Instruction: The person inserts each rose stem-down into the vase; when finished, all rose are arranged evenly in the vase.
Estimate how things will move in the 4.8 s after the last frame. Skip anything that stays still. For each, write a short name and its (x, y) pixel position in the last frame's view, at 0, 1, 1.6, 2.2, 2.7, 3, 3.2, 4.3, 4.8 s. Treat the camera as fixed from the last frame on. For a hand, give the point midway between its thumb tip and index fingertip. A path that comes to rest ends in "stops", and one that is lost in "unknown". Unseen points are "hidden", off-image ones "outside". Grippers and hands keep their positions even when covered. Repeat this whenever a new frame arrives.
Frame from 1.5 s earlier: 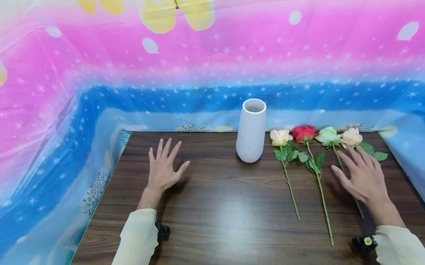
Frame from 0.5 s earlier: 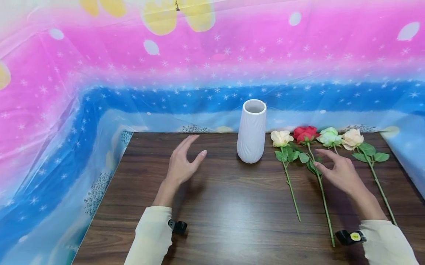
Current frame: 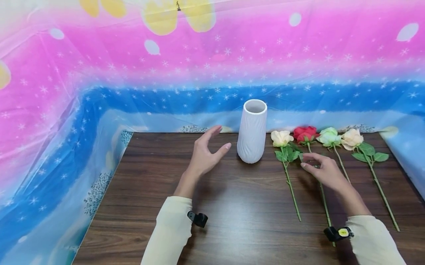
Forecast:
peach rose: (282, 139) (282, 139) (281, 140) (281, 141) (279, 137) (284, 129) (287, 123) (331, 96) (353, 86)
left hand: (221, 134) (247, 112) (251, 109) stops
right hand: (293, 158) (280, 164) (277, 165) (278, 167) (276, 164) (277, 158) (278, 154) (294, 128) (304, 118)

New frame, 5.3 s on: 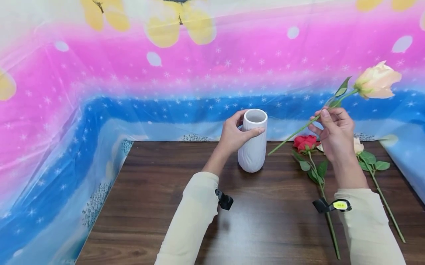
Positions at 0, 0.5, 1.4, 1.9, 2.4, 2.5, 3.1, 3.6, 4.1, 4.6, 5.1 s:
peach rose: (377, 82) (403, 72) (412, 64) (408, 57) (398, 57) (394, 59) (369, 65) (353, 68) (329, 73) (314, 77) (310, 78)
right hand: (314, 113) (330, 97) (338, 84) (328, 81) (314, 85) (312, 86) (296, 93) (285, 97) (271, 105) (263, 111) (263, 112)

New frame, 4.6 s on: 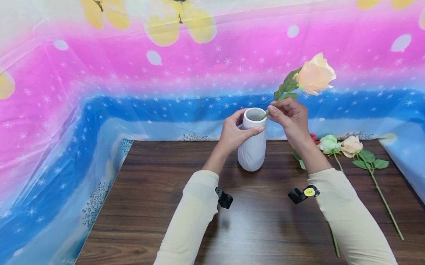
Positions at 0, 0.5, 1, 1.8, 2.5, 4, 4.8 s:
peach rose: (314, 76) (310, 77) (311, 77) (291, 91) (289, 94) stops
right hand: (263, 109) (263, 110) (270, 104) (263, 107) (268, 111) (311, 151) (306, 159)

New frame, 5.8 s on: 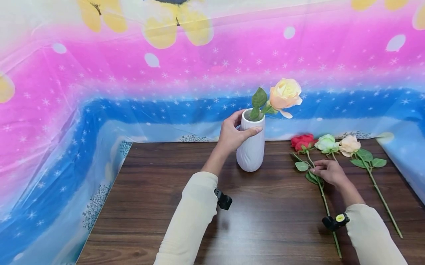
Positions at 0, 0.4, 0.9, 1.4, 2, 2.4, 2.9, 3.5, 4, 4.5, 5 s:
red rose: (302, 142) (303, 142) (307, 138) (317, 118) (327, 104) (345, 90) (363, 77) (394, 62) (389, 77) (399, 62) (388, 58)
right hand: (304, 165) (303, 166) (306, 161) (306, 146) (307, 136) (314, 126) (321, 115) (337, 101) (362, 84) (386, 60) (366, 59)

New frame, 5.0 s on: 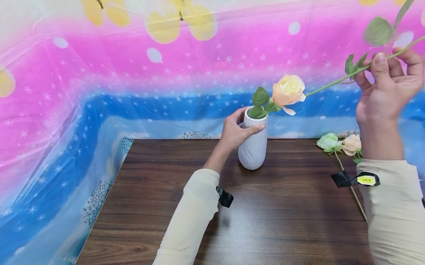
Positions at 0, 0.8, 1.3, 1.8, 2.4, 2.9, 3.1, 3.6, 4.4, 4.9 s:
red rose: (401, 52) (407, 21) (387, 14) (333, 30) (298, 44) (280, 53) (275, 56) (278, 54) (266, 73) (270, 71)
right hand: (374, 56) (329, 67) (310, 67) (281, 81) (266, 91) (258, 97) (255, 100) (260, 89) (256, 100) (258, 100)

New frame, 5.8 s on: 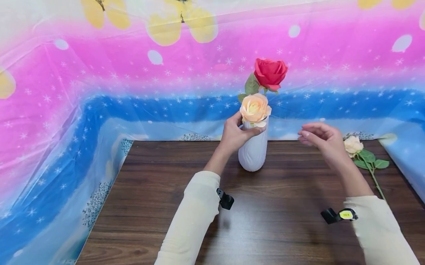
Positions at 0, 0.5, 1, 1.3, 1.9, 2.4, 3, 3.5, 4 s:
pale green rose: (331, 142) (331, 142) (331, 142) (331, 142) (328, 145) (326, 146) (319, 140) (310, 138) (319, 126)
right hand: (294, 130) (320, 155) (335, 165) (333, 166) (330, 166) (329, 168) (322, 166) (319, 166) (317, 160)

